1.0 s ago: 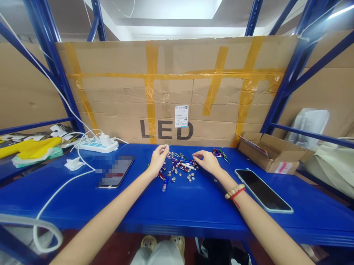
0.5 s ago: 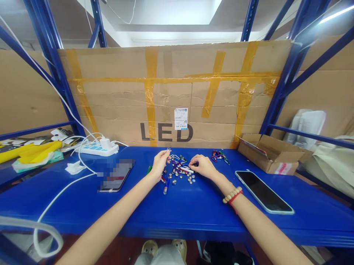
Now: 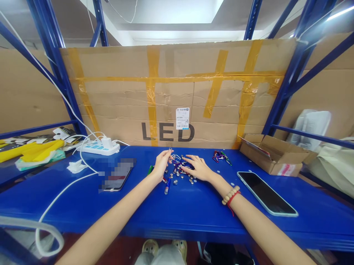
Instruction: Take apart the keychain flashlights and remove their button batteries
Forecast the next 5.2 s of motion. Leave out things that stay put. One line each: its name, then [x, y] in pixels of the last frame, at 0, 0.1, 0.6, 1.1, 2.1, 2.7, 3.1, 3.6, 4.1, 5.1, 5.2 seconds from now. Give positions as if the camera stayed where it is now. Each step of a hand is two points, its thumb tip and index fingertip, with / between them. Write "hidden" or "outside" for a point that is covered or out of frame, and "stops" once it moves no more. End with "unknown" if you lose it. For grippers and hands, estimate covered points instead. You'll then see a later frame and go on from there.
silver keychain flashlight: [170, 151] [170, 151] [168, 150] [168, 150] [168, 152] [170, 155] [171, 155] [173, 157] [173, 158] [178, 161] [186, 159]
left hand: [173, 149]/[175, 151] [172, 149]/[174, 151] [169, 148]/[172, 150] [168, 148]/[171, 150] [171, 150]/[172, 152] [182, 154]/[173, 158] [178, 156]/[173, 159] [180, 157]/[175, 160] [180, 159]/[173, 164] [180, 166]/[179, 161] [177, 162]/[175, 156]
right hand: [182, 167]/[181, 158] [180, 167]/[179, 159] [180, 163]/[180, 164] [187, 164]/[187, 166] [188, 164]/[184, 162] [180, 163]/[179, 164] [180, 163]/[178, 158] [180, 165]/[184, 171] [186, 156]/[185, 160] [184, 157]/[179, 158] [190, 151]/[186, 152]

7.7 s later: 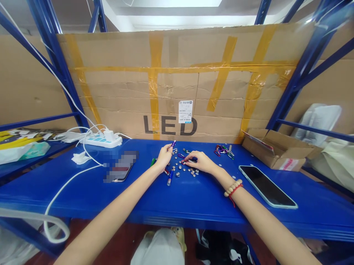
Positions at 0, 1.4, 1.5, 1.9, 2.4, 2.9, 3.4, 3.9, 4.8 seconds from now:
purple keychain flashlight: hidden [179, 154] [178, 154] [183, 153] [185, 152] [184, 155] [184, 153] [184, 154] [171, 149]
right hand: [185, 163]/[184, 162] [188, 161]/[187, 160] [188, 161]/[188, 160] [188, 160]/[188, 159] [189, 150]/[185, 148] [188, 151]/[186, 150] [188, 151]/[184, 150] [184, 156]/[183, 154] [182, 169]/[184, 168]

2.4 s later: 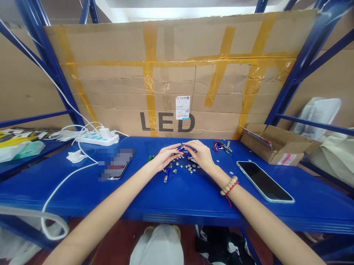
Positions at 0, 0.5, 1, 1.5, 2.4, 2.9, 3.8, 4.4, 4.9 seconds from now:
purple keychain flashlight: [181, 149] [181, 151] [181, 149] [181, 150] [167, 146] [168, 147] [167, 147] [168, 147] [171, 147]
left hand: [179, 152]/[182, 144] [184, 155]/[186, 148] [184, 152]/[184, 147] [183, 153]/[183, 146] [172, 149]/[176, 145] [172, 150]/[175, 147] [170, 151]/[175, 146] [170, 151]/[174, 147] [172, 151]/[177, 148]
right hand: [186, 146]/[182, 145] [184, 147]/[182, 147] [184, 147]/[181, 147] [180, 152]/[180, 151] [179, 165]/[181, 165] [181, 161]/[184, 163] [183, 161]/[182, 158] [183, 162]/[183, 158] [187, 147]/[183, 145]

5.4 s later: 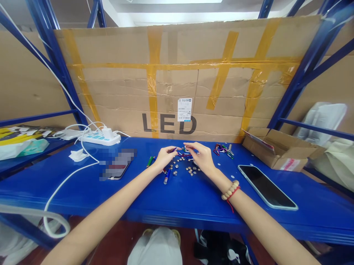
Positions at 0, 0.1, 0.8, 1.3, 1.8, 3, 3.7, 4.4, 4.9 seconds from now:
left hand: [178, 153]/[182, 149] [180, 154]/[183, 150] [182, 155]/[185, 149] [183, 155]/[185, 150] [170, 150]/[175, 147] [176, 151]/[179, 150] [173, 156]/[178, 155] stops
right hand: [188, 147]/[182, 145] [185, 149]/[180, 146] [182, 152]/[179, 150] [182, 153]/[180, 153] [177, 162]/[176, 161] [176, 167]/[175, 166] [179, 161]/[179, 161] [181, 153]/[179, 152] [181, 153]/[178, 151]

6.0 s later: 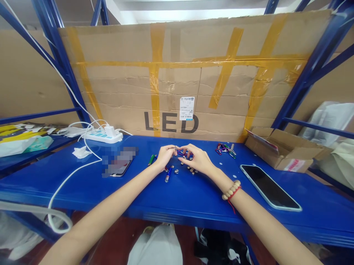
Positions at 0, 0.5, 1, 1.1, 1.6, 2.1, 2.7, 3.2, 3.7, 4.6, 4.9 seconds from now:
purple keychain flashlight: [174, 149] [173, 148] [173, 148] [173, 148] [173, 145] [175, 146] [179, 151] [179, 151] [180, 151] stops
left hand: [174, 153]/[177, 154] [173, 151]/[179, 148] [172, 152]/[177, 151] [172, 152]/[177, 151] [173, 147]/[178, 146] [177, 147]/[179, 148] [184, 151]/[185, 150] [183, 151]/[185, 149] [185, 153]/[187, 151] [183, 155]/[187, 155] [182, 154]/[186, 153]
right hand: [180, 158]/[178, 149] [182, 161]/[180, 161] [188, 156]/[182, 153] [188, 154]/[183, 152] [184, 154]/[187, 152] [185, 152]/[185, 150] [186, 148]/[185, 146] [184, 150]/[182, 149] [185, 151]/[185, 151] [185, 154]/[185, 154] [184, 153]/[184, 154]

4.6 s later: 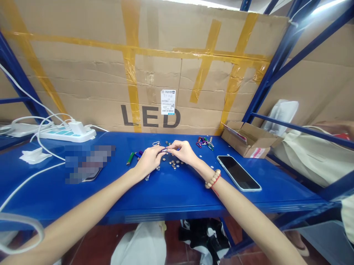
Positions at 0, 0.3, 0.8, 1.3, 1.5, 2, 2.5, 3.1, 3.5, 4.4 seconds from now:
purple keychain flashlight: [164, 150] [163, 150] [160, 142] [153, 141] [152, 141] [148, 141] [148, 145] [151, 147] [151, 147] [153, 143]
left hand: [164, 151]/[169, 151] [163, 150]/[167, 149] [164, 142]/[166, 143] [159, 142]/[161, 141] [156, 142]/[159, 142] [151, 140]/[153, 140] [151, 139]/[156, 139] [154, 142]/[158, 143] [156, 142]/[158, 144] [165, 144]/[158, 146]
right hand: [166, 150]/[166, 150] [165, 149]/[165, 150] [170, 138]/[167, 139] [174, 151]/[175, 151] [174, 151]/[175, 152] [175, 148]/[175, 149] [157, 161]/[156, 150] [167, 154]/[161, 153] [166, 150]/[161, 146] [165, 146]/[165, 143]

